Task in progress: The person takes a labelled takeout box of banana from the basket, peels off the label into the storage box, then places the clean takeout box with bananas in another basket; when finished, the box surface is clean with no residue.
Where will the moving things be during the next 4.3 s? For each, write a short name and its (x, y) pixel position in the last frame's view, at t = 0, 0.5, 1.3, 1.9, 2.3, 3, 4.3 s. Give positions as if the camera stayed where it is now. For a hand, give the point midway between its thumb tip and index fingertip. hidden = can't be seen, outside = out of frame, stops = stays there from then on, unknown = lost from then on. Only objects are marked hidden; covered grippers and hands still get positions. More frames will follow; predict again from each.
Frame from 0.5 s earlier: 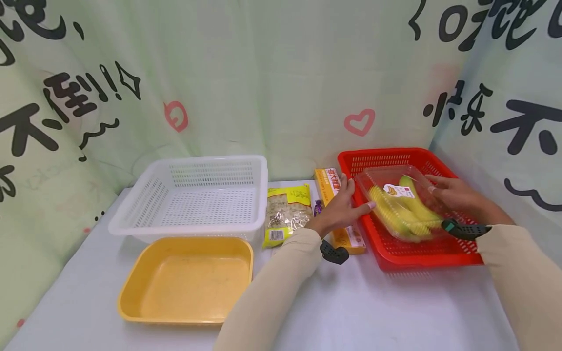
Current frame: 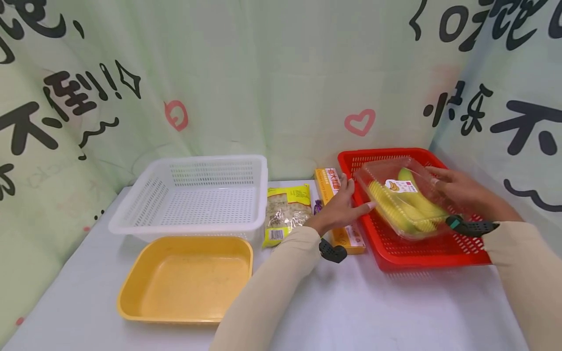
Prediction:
clear plastic box of bananas: hidden (415, 192) (399, 189) (367, 204) (341, 218) (316, 267) (320, 295)
white banana label sticker: hidden (410, 176) (391, 174) (358, 193) (335, 211) (311, 270) (316, 301)
left hand: (368, 190) (368, 192) (344, 171) (325, 172) (307, 193) (279, 256) (283, 296)

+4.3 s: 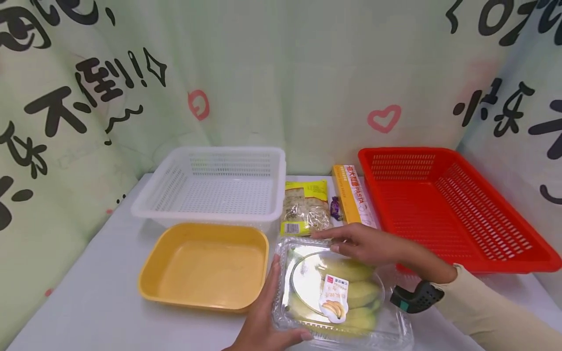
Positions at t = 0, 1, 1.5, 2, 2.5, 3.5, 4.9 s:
white banana label sticker: (334, 298) (332, 295) (332, 294) (332, 293) (328, 285) (329, 286) (339, 278)
right hand: (328, 242) (336, 296) (338, 314) (338, 315) (341, 299) (334, 299) (346, 269)

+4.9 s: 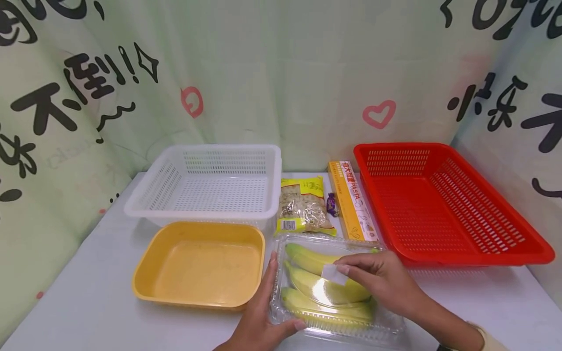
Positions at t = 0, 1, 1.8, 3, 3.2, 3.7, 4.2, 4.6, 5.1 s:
white banana label sticker: (335, 274) (347, 251) (342, 249) (280, 237) (271, 236) (253, 232) (229, 265) stops
left hand: (297, 285) (297, 288) (286, 277) (202, 258) (181, 249) (160, 252) (170, 261) (175, 260) (176, 261)
right hand: (342, 265) (354, 243) (350, 243) (289, 234) (281, 234) (261, 227) (247, 229) (248, 229) (263, 226)

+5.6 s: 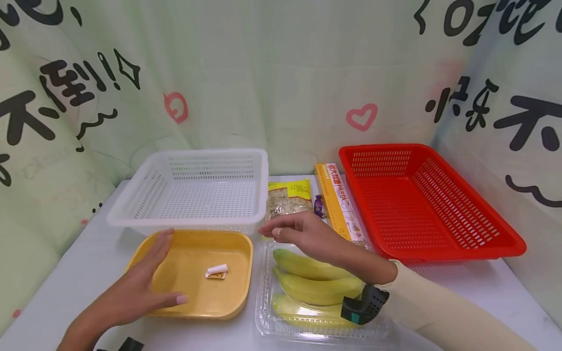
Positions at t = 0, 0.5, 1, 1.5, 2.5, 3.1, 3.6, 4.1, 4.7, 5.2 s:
clear plastic box of bananas: (319, 292) (319, 292) (319, 292) (319, 292) (321, 284) (319, 278) (316, 261) (297, 233) (252, 215) (215, 197)
left hand: (191, 261) (232, 260) (252, 272) (274, 286) (283, 287) (282, 287) (275, 271) (254, 241) (215, 220) (183, 199)
right hand: (275, 230) (311, 246) (353, 268) (379, 285) (372, 277) (373, 274) (370, 261) (352, 234) (306, 212) (270, 196)

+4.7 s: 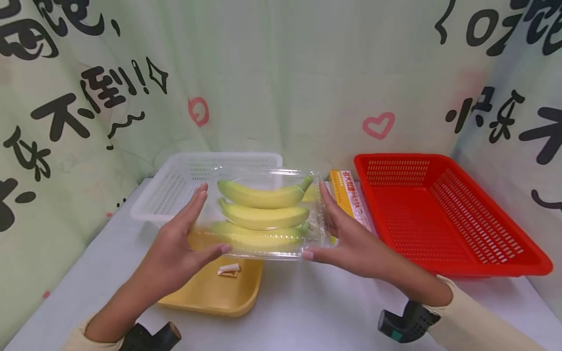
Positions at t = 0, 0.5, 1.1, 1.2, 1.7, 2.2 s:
clear plastic box of bananas: (263, 214) (229, 195) (212, 179) (210, 178) (213, 183) (216, 191)
left hand: (228, 218) (200, 197) (183, 180) (183, 178) (190, 182) (195, 189)
right hand: (317, 215) (281, 198) (257, 182) (255, 180) (256, 181) (253, 191)

